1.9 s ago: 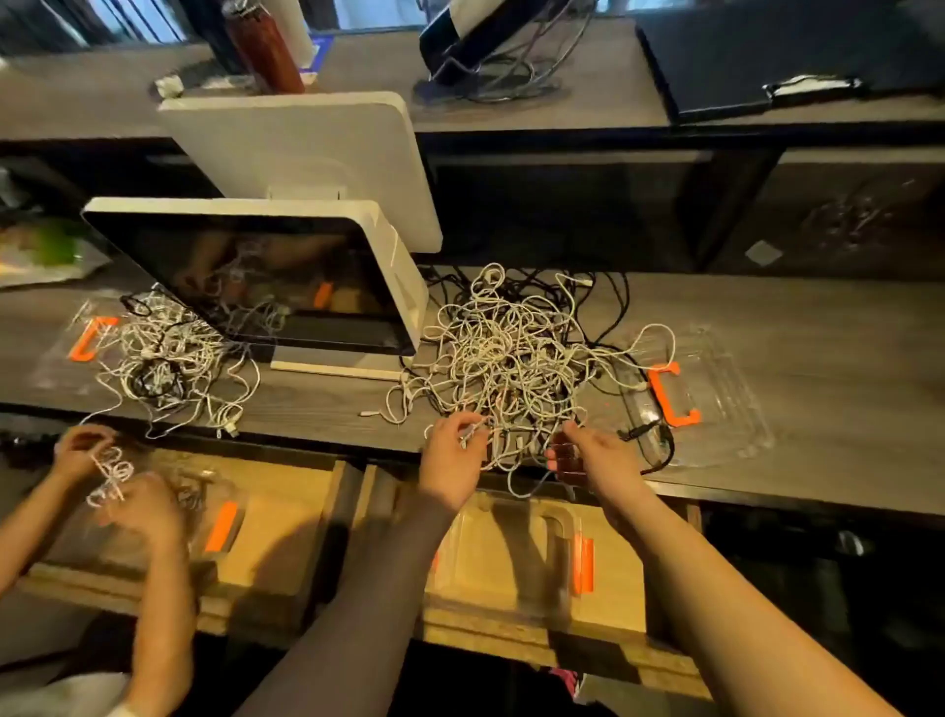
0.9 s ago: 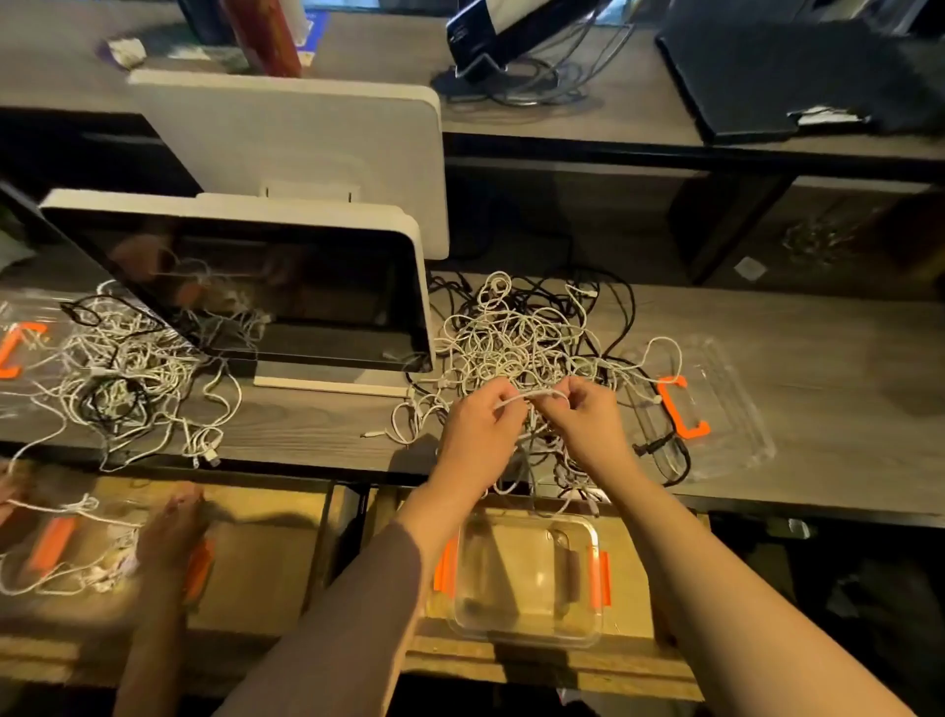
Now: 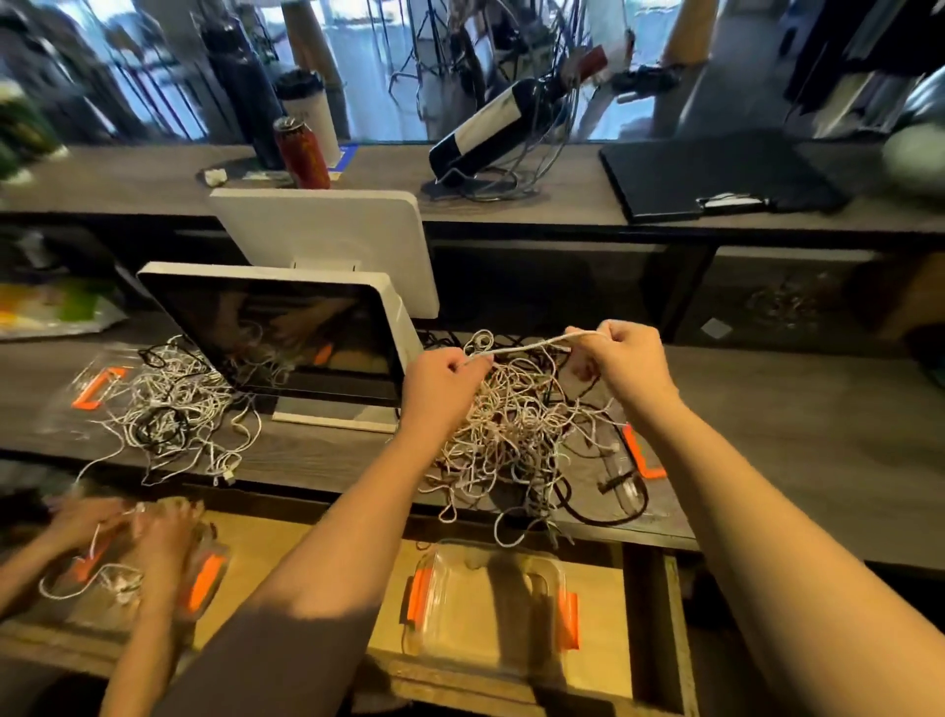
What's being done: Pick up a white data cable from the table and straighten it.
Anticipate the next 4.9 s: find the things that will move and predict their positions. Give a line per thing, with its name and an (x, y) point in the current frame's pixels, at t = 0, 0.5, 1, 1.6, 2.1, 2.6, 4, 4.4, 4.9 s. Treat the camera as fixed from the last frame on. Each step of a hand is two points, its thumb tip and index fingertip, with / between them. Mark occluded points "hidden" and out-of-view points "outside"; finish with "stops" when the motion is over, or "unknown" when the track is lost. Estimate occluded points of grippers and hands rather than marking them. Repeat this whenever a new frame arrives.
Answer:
white data cable: (529, 346) (529, 313) (534, 320) (596, 290) (562, 263) (605, 266) (579, 329) (530, 463) (548, 508)
left hand: (488, 353)/(462, 387) (466, 324)/(462, 341) (526, 306)/(526, 335) (479, 342)/(480, 381) (541, 243)/(538, 275) (488, 349)/(496, 391) (432, 379)/(438, 420) (495, 388)/(493, 431) (531, 420)/(513, 444)
right hand: (565, 332)/(593, 358) (570, 339)/(592, 358) (541, 315)/(536, 314) (630, 281)/(613, 283) (576, 274)/(553, 281) (642, 242)/(630, 275) (600, 315)/(588, 344) (547, 427)/(535, 417) (555, 465)/(551, 518)

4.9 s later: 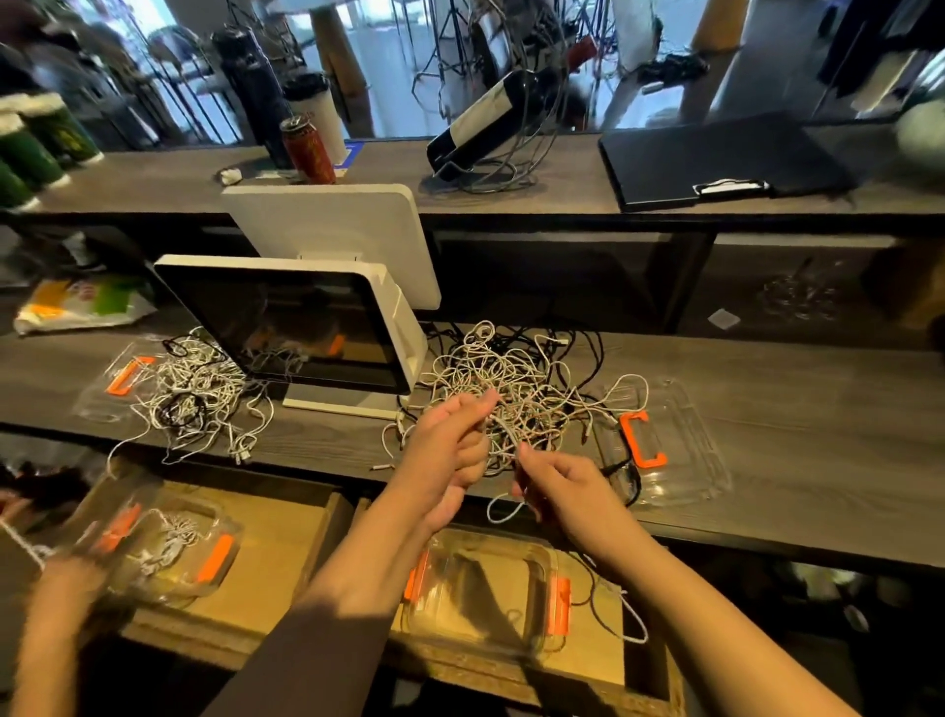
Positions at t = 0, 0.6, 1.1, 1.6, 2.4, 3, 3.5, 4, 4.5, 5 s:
white data cable: (509, 480) (512, 448) (443, 452) (385, 499) (431, 498) (388, 475) (371, 444) (346, 487) (371, 483) (397, 500)
left hand: (494, 397)/(478, 420) (495, 408)/(547, 419) (421, 382)/(477, 407) (371, 374)/(432, 408) (457, 515)/(435, 549) (384, 422)/(438, 431) (347, 379)/(401, 387) (367, 382)/(408, 406) (394, 423)/(430, 495) (407, 503)/(446, 538)
right hand: (518, 441)/(513, 491) (530, 455)/(522, 516) (462, 478)/(446, 526) (380, 530)/(384, 527) (443, 489)/(448, 480) (420, 458)/(427, 491) (381, 499)/(385, 535) (327, 518)/(327, 500) (370, 475)/(389, 450) (439, 470)/(454, 471)

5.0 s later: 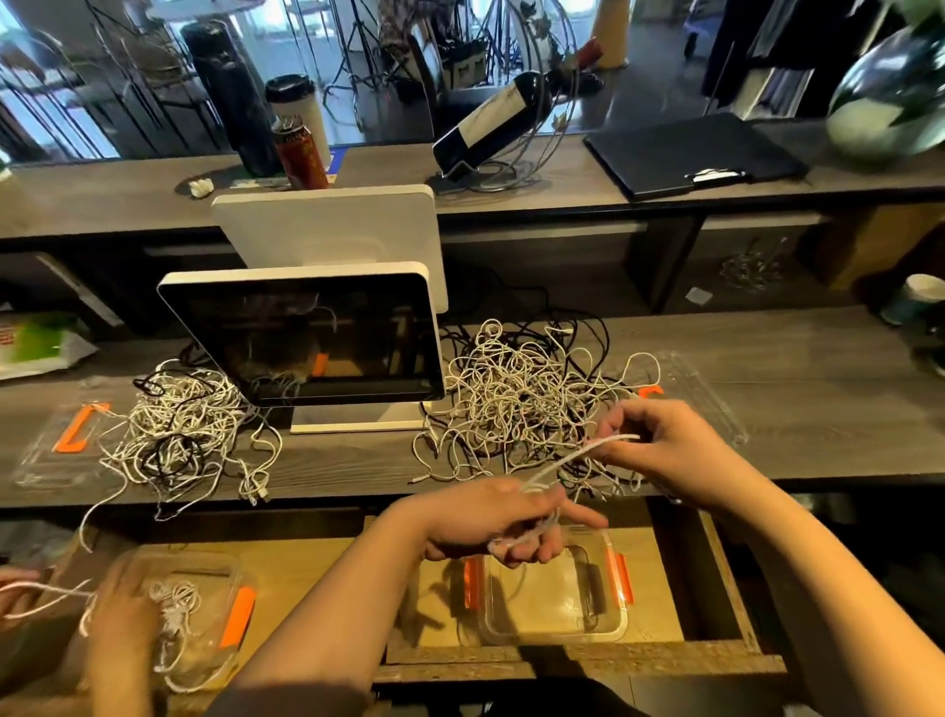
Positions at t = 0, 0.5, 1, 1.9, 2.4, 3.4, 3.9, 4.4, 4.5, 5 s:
white data cable: (543, 488) (515, 448) (507, 447) (539, 457) (559, 496) (529, 459) (508, 504) (504, 514) (513, 504) (530, 500)
left hand: (568, 485)/(600, 515) (495, 397)/(547, 391) (487, 383)/(538, 385) (535, 394)/(561, 428) (598, 508)/(614, 546) (508, 407)/(554, 407) (493, 404)/(529, 421) (532, 442)/(550, 515) (532, 437)/(571, 537) (557, 464)/(575, 488)
right hand: (584, 450)/(595, 448) (561, 457)/(554, 485) (532, 480)/(534, 510) (525, 479)/(521, 497) (557, 475)/(594, 470) (550, 482)/(552, 510) (507, 540)/(537, 562) (515, 490)/(507, 487) (531, 474)/(540, 483) (554, 471)/(578, 499)

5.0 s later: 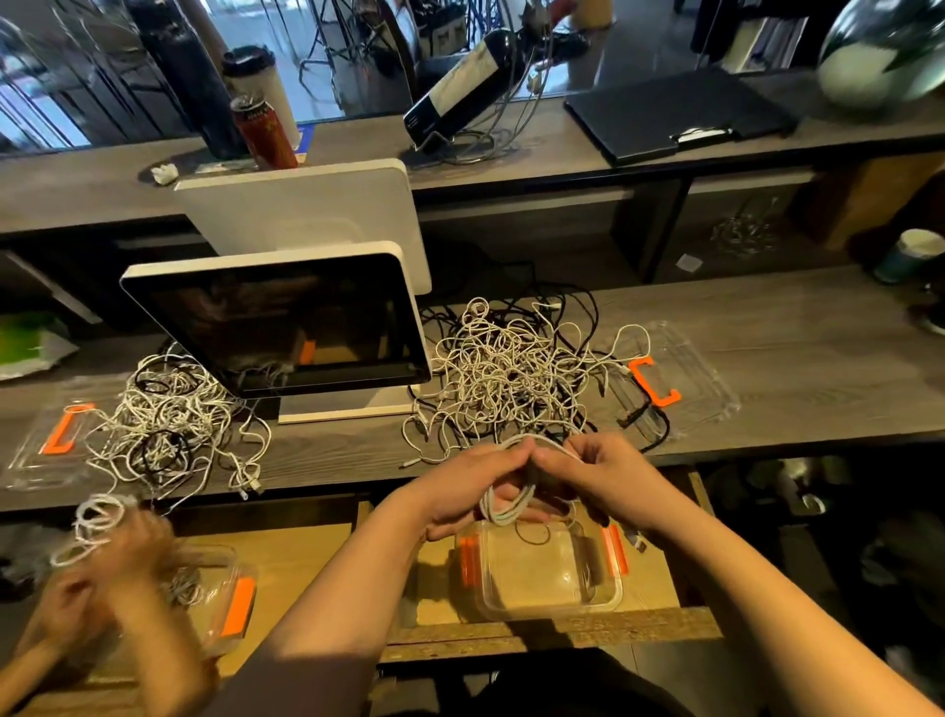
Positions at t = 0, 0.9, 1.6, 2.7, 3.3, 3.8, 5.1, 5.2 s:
white data cable: (512, 480) (525, 446) (513, 440) (485, 438) (513, 444) (518, 437) (505, 457) (501, 451)
left hand: (538, 443)/(558, 466) (510, 404)/(562, 405) (509, 388)/(520, 416) (452, 377)/(458, 433) (492, 384)/(484, 447) (501, 395)/(501, 455) (503, 461)/(509, 471) (496, 452)/(504, 465)
right hand: (534, 450)/(561, 477) (496, 480)/(498, 482) (503, 475)/(514, 471) (484, 501)/(475, 489) (502, 494)/(489, 477) (521, 428)/(519, 425) (508, 438)/(512, 440) (507, 433)/(509, 436)

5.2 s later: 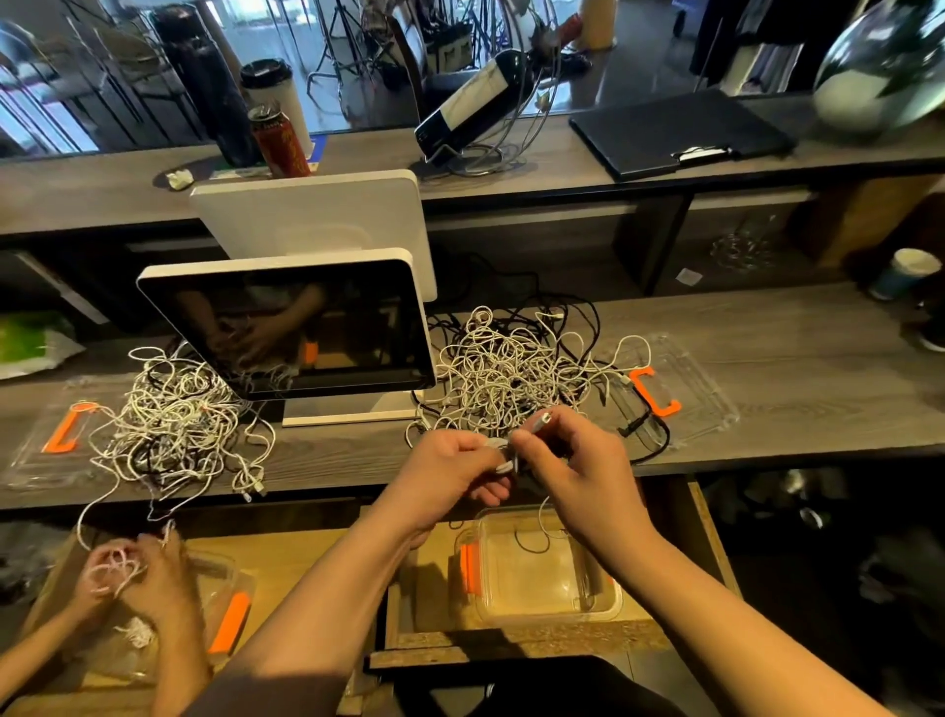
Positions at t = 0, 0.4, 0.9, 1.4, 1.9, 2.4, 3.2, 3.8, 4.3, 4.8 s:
white data cable: (509, 452) (503, 435) (502, 428) (496, 418) (515, 432) (521, 442) (481, 419) (497, 438) (526, 447) (547, 471)
left hand: (504, 454)/(512, 467) (504, 447)/(515, 438) (485, 445)/(504, 422) (476, 418)/(488, 393) (485, 417)/(500, 387) (494, 427)/(507, 403) (477, 426)/(476, 407) (475, 430)/(477, 408) (493, 434)/(496, 413) (515, 467)/(520, 454)
right hand: (516, 435)/(518, 438) (516, 421)/(506, 396) (505, 415)/(516, 385) (505, 408)/(494, 390) (514, 413)/(503, 406) (516, 419)/(507, 415) (480, 430)/(481, 417) (507, 420)/(487, 410) (527, 428)/(500, 422) (545, 458)/(516, 460)

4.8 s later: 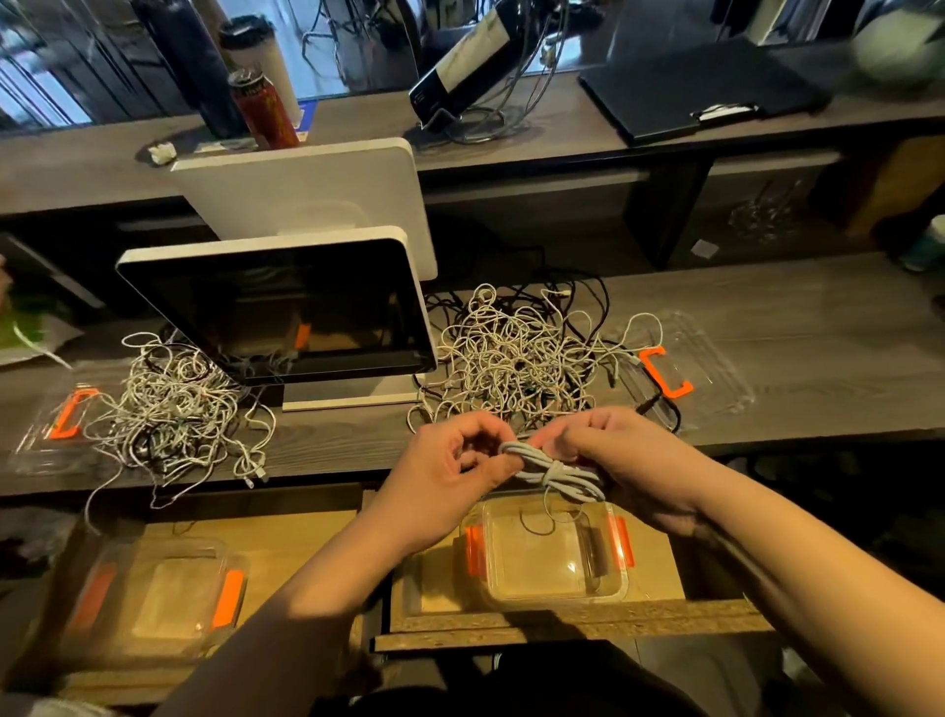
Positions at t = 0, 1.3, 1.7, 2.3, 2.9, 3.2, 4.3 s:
white data cable: (549, 470) (542, 467) (537, 471) (534, 481) (540, 484) (524, 489) (554, 518)
left hand: (516, 466)/(521, 452) (540, 478)/(537, 461) (527, 481)/(536, 465) (543, 484)/(546, 477) (528, 476)/(511, 488) (529, 487)/(529, 468) (495, 504)/(489, 495)
right hand: (547, 457)/(516, 459) (543, 465)/(533, 462) (554, 472)/(553, 464) (554, 481)/(541, 483) (559, 483)/(546, 481) (553, 487)/(548, 466) (545, 513)/(551, 516)

